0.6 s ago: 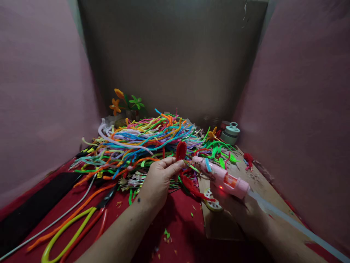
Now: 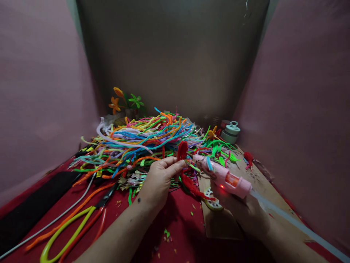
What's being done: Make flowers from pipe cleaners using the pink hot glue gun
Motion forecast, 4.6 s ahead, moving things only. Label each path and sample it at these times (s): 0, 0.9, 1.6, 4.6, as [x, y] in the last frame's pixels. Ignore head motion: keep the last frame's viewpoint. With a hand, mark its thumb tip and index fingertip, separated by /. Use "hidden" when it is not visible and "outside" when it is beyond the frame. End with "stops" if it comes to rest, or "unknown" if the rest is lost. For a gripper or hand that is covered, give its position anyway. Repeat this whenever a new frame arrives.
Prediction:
red pipe cleaner petal: [182, 151] [180, 150] [181, 150] [188, 156]
left hand: [189, 162]/[191, 166] [185, 162]/[189, 163] [186, 162]/[188, 165] [191, 167]/[191, 175]
right hand: [213, 187]/[205, 181] [214, 188]/[203, 171] [212, 189]/[204, 166] [217, 190]/[210, 169]

